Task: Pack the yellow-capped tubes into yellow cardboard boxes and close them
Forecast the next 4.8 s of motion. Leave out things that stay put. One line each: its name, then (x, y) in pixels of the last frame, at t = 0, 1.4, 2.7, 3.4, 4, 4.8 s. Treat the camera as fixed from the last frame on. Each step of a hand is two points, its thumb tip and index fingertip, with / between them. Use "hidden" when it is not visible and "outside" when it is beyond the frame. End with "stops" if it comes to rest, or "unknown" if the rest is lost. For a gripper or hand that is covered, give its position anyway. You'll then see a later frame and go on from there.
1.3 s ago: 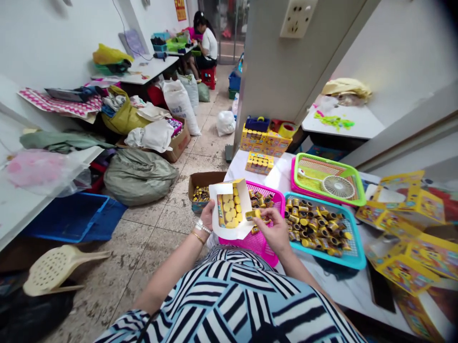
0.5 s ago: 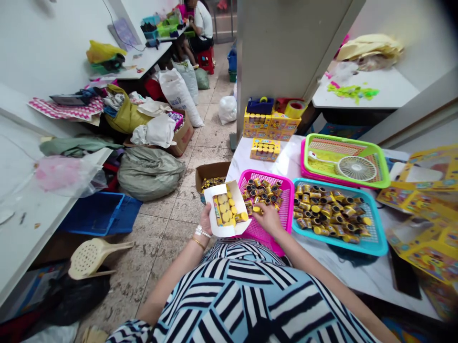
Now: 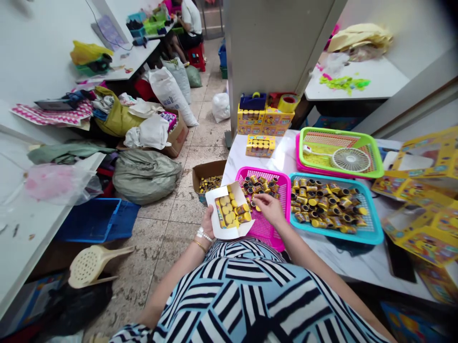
open cardboard box of tubes: (230, 211) (229, 212) (230, 213) (234, 210) (238, 219) (249, 220)
yellow-capped tube: (254, 202) (241, 196) hidden hidden hidden hidden
left hand: (213, 205)/(227, 203) (214, 207)/(227, 204) (213, 206)/(230, 206) (214, 201)/(235, 202) (219, 209)/(234, 207) (225, 209)/(222, 201)
right hand: (254, 201)/(252, 198) (242, 197)/(242, 190) (255, 189)/(251, 189) (247, 187)/(253, 182) (247, 196)/(248, 192) (250, 193)/(250, 189)

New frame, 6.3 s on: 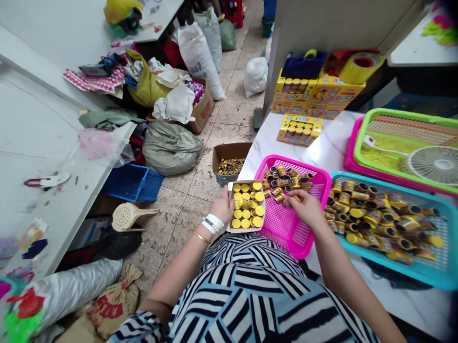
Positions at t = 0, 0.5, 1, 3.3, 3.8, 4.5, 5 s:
open cardboard box of tubes: (247, 206) (250, 209) (253, 208) (254, 212) (253, 211) (257, 210) (245, 203)
yellow-capped tube: (288, 199) (243, 197) hidden hidden hidden hidden hidden
left hand: (233, 201)/(226, 186) (235, 205)/(230, 186) (235, 204)/(233, 187) (248, 210)/(235, 192) (248, 211)/(237, 192) (250, 210)/(240, 192) (237, 200)/(232, 188)
right hand: (289, 198)/(288, 197) (246, 201)/(245, 197) (255, 188)/(258, 188) (268, 211)/(270, 202) (268, 204)/(274, 199) (290, 197)/(288, 198) (281, 197)/(280, 199)

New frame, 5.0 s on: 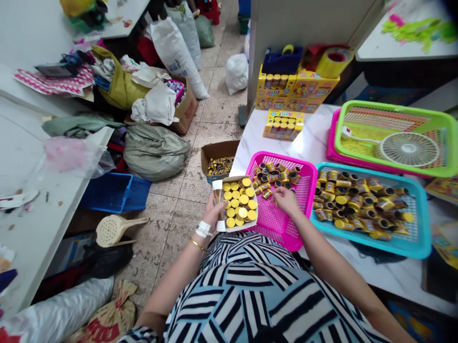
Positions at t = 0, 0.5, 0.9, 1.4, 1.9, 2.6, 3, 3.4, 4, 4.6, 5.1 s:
open cardboard box of tubes: (238, 203) (242, 204) (241, 204) (241, 206) (243, 206) (246, 205) (244, 206) (248, 205) (247, 205) (238, 186) (242, 189)
yellow-capped tube: (268, 193) (257, 195) (254, 202) hidden hidden hidden hidden hidden hidden hidden hidden
yellow-capped tube: hidden hidden hidden hidden hidden hidden hidden hidden (264, 198) (265, 180) (248, 191)
left hand: (229, 201)/(223, 188) (235, 207)/(222, 188) (231, 207)/(223, 193) (231, 207)/(218, 190) (233, 206)/(226, 191) (235, 206)/(229, 192) (235, 206)/(228, 190) (236, 205)/(219, 182) (232, 204)/(232, 193) (230, 191)/(225, 180) (235, 191)/(226, 178)
right hand: (272, 192)/(271, 194) (246, 200)/(259, 190) (251, 209)/(256, 204) (253, 216)/(256, 214) (251, 202)/(259, 197) (247, 212)/(251, 209) (244, 228)/(249, 233) (243, 227)/(243, 222) (265, 203)/(259, 189) (262, 184)/(260, 174) (244, 194)/(244, 188)

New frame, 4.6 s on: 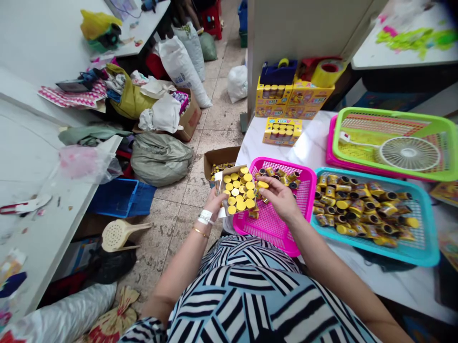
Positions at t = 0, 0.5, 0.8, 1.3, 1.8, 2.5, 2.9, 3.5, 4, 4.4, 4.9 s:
open cardboard box of tubes: (238, 191) (242, 194) (242, 196) (240, 196) (240, 200) (242, 208) (241, 209) (244, 207) (244, 208) stops
yellow-capped tube: (263, 186) (247, 196) hidden hidden hidden hidden hidden hidden hidden hidden hidden
yellow-capped tube: hidden (293, 198) (291, 198) hidden hidden (274, 196) (243, 200) hidden hidden hidden hidden
left hand: (230, 196)/(226, 185) (235, 196)/(227, 183) (234, 198)/(226, 185) (232, 200)/(224, 188) (232, 200)/(223, 189) (236, 207)/(226, 194) stops
right hand: (260, 190)/(258, 179) (243, 199)/(244, 193) (288, 195)/(292, 194) (282, 220)/(282, 216) (272, 235)/(274, 231) (271, 201)/(268, 192) (241, 204)/(243, 199) (270, 194)/(271, 198) (270, 193)/(276, 186) (263, 196)/(264, 190) (263, 193)/(274, 192)

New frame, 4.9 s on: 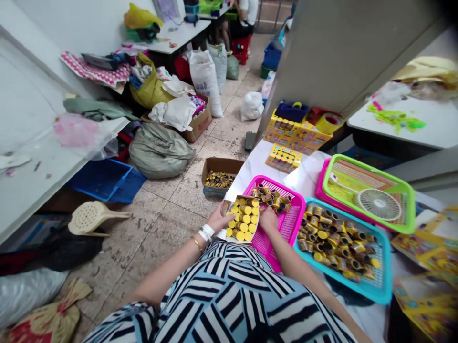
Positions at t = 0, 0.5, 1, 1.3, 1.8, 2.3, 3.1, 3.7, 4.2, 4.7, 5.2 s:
yellow-capped tube: (260, 208) (254, 206) (248, 204) (245, 203) hidden hidden hidden hidden hidden hidden hidden
yellow-capped tube: hidden hidden hidden hidden (281, 206) (274, 215) (259, 208) hidden hidden hidden hidden
yellow-capped tube: hidden hidden hidden hidden hidden (258, 228) (258, 228) (257, 229) (248, 214) hidden hidden
yellow-capped tube: hidden hidden hidden hidden hidden hidden hidden hidden hidden (271, 201) (266, 213)
left hand: (237, 216)/(230, 202) (233, 212)/(229, 202) (234, 213)/(230, 202) (233, 213)/(230, 202) (228, 212)/(224, 203) (226, 213)/(224, 205) (224, 209)/(224, 204) stops
right hand: (258, 208)/(266, 209) (257, 213)/(259, 209) (246, 202)/(248, 200) (245, 205)/(244, 196) (278, 206)/(281, 201) (271, 218)/(272, 216) (257, 213)/(258, 205) (255, 224)/(261, 222) (244, 216)/(244, 206) (265, 202)/(267, 204) (263, 215)/(266, 214)

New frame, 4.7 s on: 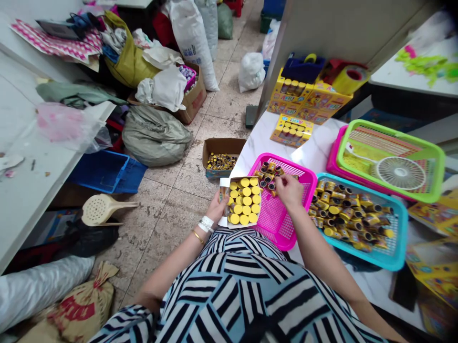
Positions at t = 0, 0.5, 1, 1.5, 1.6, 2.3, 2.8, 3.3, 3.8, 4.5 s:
yellow-capped tube: (279, 181) (273, 193) (274, 190) (235, 195) (238, 195) hidden hidden hidden hidden hidden
yellow-capped tube: hidden hidden hidden (283, 194) (283, 194) (283, 192) (275, 180) (239, 187) hidden hidden
right hand: (272, 182)/(274, 184) (270, 195)/(273, 194) (271, 191)/(273, 182) (235, 199)/(238, 199) (242, 198)/(244, 200) (280, 193)/(284, 193) (272, 182)/(273, 174) (240, 189)/(237, 184) (232, 195)/(232, 188) (266, 192)/(273, 188)

